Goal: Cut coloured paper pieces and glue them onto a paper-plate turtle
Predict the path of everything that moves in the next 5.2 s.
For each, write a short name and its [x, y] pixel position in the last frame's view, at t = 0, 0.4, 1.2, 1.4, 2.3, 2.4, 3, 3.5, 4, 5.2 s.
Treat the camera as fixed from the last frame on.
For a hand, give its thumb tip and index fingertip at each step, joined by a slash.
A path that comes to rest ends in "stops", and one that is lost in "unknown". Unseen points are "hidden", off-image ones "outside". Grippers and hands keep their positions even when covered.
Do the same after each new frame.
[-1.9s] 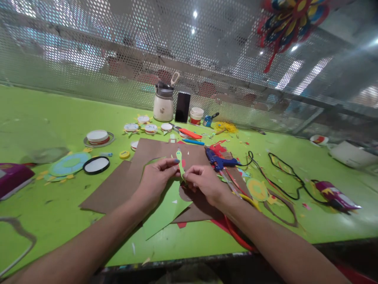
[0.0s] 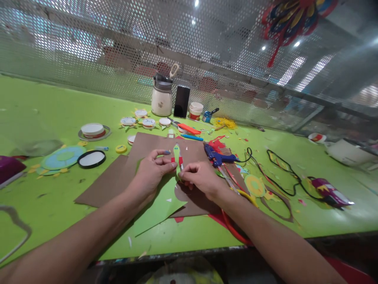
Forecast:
green paper turtle cutout with red tab: [178, 161] [178, 162] [181, 163] [181, 164] [182, 165] [182, 166] [185, 168] [183, 169] [193, 165] [181, 190]
left hand: [180, 163]/[169, 153] [181, 164]/[172, 154] [180, 164]/[175, 156] [181, 165]/[175, 157] [183, 166]/[176, 158] [182, 165]/[176, 158] [184, 169]/[180, 161] [187, 177]/[182, 163] [172, 160]/[170, 156] [160, 152]/[159, 157]
right hand: [180, 176]/[181, 179] [181, 177]/[181, 183] [184, 170]/[185, 174] [183, 170]/[186, 175] [186, 172]/[187, 172] [188, 169]/[189, 168] [183, 168]/[188, 170] [181, 170]/[186, 171] [191, 164]/[195, 167] [182, 195]/[183, 186]

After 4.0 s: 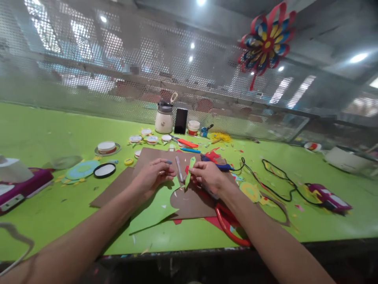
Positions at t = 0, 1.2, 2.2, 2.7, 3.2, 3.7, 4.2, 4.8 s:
green paper turtle cutout with red tab: [190, 171] [178, 190] [179, 188] [189, 171] [186, 176] [187, 178] [157, 241] [162, 199]
light green paper sheet: [157, 207] [157, 207] [151, 194] [154, 193] [126, 204] [35, 262] [49, 213] [56, 272]
large brown paper sheet: [181, 181] [181, 181] [181, 181] [181, 181] [181, 181] [181, 181] [181, 181] [173, 175]
second brown paper sheet: [116, 190] [116, 190] [116, 190] [116, 190] [116, 190] [116, 190] [116, 190] [122, 183]
left hand: [172, 167]/[170, 164] [162, 160]/[161, 164] [146, 175]/[146, 161] [147, 177]/[146, 162] [124, 177]/[116, 185] [13, 229]/[1, 206] [24, 198]/outside [18, 254]/[33, 212]
right hand: [188, 170]/[192, 173] [179, 192]/[181, 188] [179, 188]/[179, 185] [190, 170]/[191, 167] [187, 173]/[190, 173] [188, 177]/[190, 175] [155, 239]/[157, 233] [161, 197]/[164, 197]

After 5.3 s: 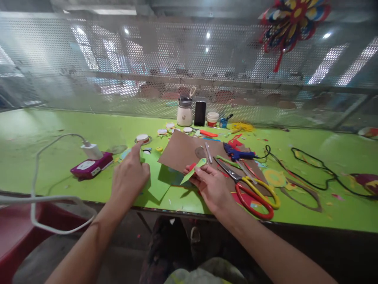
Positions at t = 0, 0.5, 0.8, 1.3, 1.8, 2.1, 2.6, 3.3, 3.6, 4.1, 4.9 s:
green paper turtle cutout with red tab: [193, 171] [191, 177] [185, 178] [183, 164] [185, 169] [185, 168] [185, 168] [202, 143] [199, 148] [198, 151] [196, 152]
light green paper sheet: [152, 175] [164, 173] [178, 188] stops
large brown paper sheet: [196, 158] [198, 160] [196, 167] stops
small white paper plate: [167, 141] [167, 141] [167, 141] [167, 141] [167, 141] [166, 139] [166, 138] [191, 140] [194, 146] stops
left hand: [144, 162]/[142, 143] [162, 168]/[160, 154] [149, 149]/[148, 141] [166, 126]/[165, 126] [162, 140]/[162, 138] [171, 142]/[171, 137] [170, 141]/[170, 132] [191, 151]/[196, 134] [194, 158]/[200, 139] [199, 154]/[198, 136] [197, 147]/[193, 141]
right hand: [195, 168]/[199, 172] [191, 173]/[194, 177] [183, 172]/[190, 180] [181, 161]/[187, 164] [183, 165]/[183, 166] [183, 163]/[182, 164] [182, 164]/[183, 165] [202, 141]/[204, 146] [199, 145]/[199, 149] [197, 148]/[197, 149] [195, 153]/[194, 146]

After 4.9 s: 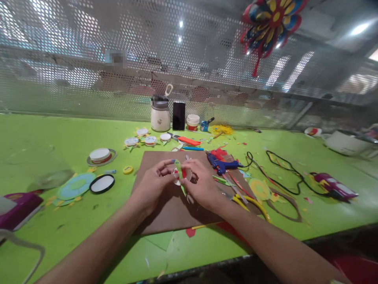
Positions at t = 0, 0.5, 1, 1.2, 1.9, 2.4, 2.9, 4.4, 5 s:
green paper turtle cutout with red tab: [181, 177] [178, 178] [173, 178] [172, 178] [173, 177] [167, 173] [159, 167] [134, 156] [134, 157]
small white paper plate: [181, 176] [181, 177] [175, 176] [173, 176] [174, 174] [167, 172] [160, 165] [136, 154] [136, 155]
left hand: [182, 173]/[176, 161] [182, 174]/[177, 164] [179, 171]/[174, 165] [177, 170]/[175, 166] [181, 173]/[177, 166] [175, 170]/[172, 164] [164, 165]/[164, 159] [138, 147]/[135, 145] [135, 147]/[134, 145]
right hand: [180, 179]/[177, 170] [178, 184]/[181, 157] [175, 183]/[179, 173] [175, 181]/[177, 177] [176, 180]/[178, 178] [178, 178]/[180, 186] [182, 179]/[186, 188] [169, 218]/[166, 213] [169, 217]/[166, 213]

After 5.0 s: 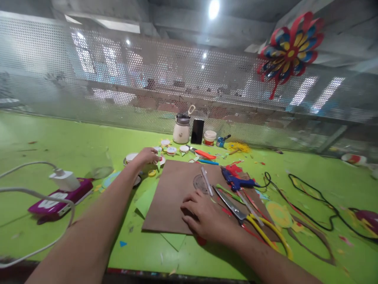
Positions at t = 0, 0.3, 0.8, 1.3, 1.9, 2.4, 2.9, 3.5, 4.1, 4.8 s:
green paper turtle cutout with red tab: [159, 162] [160, 165] [158, 166] [152, 172] [150, 177] hidden hidden [160, 165] stops
small white paper plate: [161, 160] [162, 162] [160, 164] [154, 170] hidden hidden hidden [161, 164] stops
thin paper strip: hidden hidden hidden hidden hidden [161, 162] [163, 160] [206, 206] [241, 223] [306, 252]
left hand: [161, 153]/[159, 152] [162, 159]/[160, 157] [161, 159]/[159, 156] [161, 162]/[160, 160] [160, 163]/[160, 160] unknown
right hand: [185, 218]/[182, 214] [184, 218]/[182, 214] [184, 212]/[181, 207] [151, 175]/[154, 170] [150, 177]/[151, 173] [157, 166]/[158, 162] [158, 164]/[160, 161] [212, 192]/[226, 206] [220, 262]/[218, 262] [311, 256]/[297, 261]

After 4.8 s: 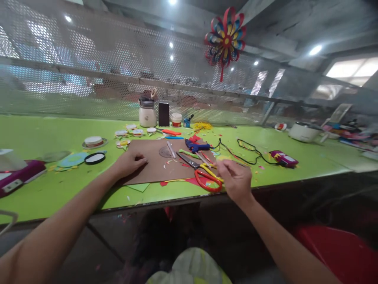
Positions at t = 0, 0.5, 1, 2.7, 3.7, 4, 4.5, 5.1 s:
light green paper sheet: [139, 187] [139, 187] [139, 187] [126, 166] [120, 172] [118, 173] [104, 159] [83, 140]
large brown paper sheet: [159, 160] [159, 160] [159, 160] [157, 154] [159, 154] [159, 153] [160, 149] [163, 146]
thin paper strip: [217, 164] [236, 158] [234, 157] hidden hidden hidden hidden hidden
left hand: [149, 160]/[145, 165] [146, 156]/[139, 164] [134, 150]/[129, 160] [125, 151]/[122, 152] [106, 168]/[92, 148] [105, 169]/[94, 152] unknown
right hand: [218, 164]/[215, 171] [244, 152]/[234, 158] [238, 147]/[233, 153] [177, 169]/[171, 167] [178, 170]/[172, 168] [179, 172]/[173, 167] [180, 169]/[175, 166] [184, 165]/[179, 162]

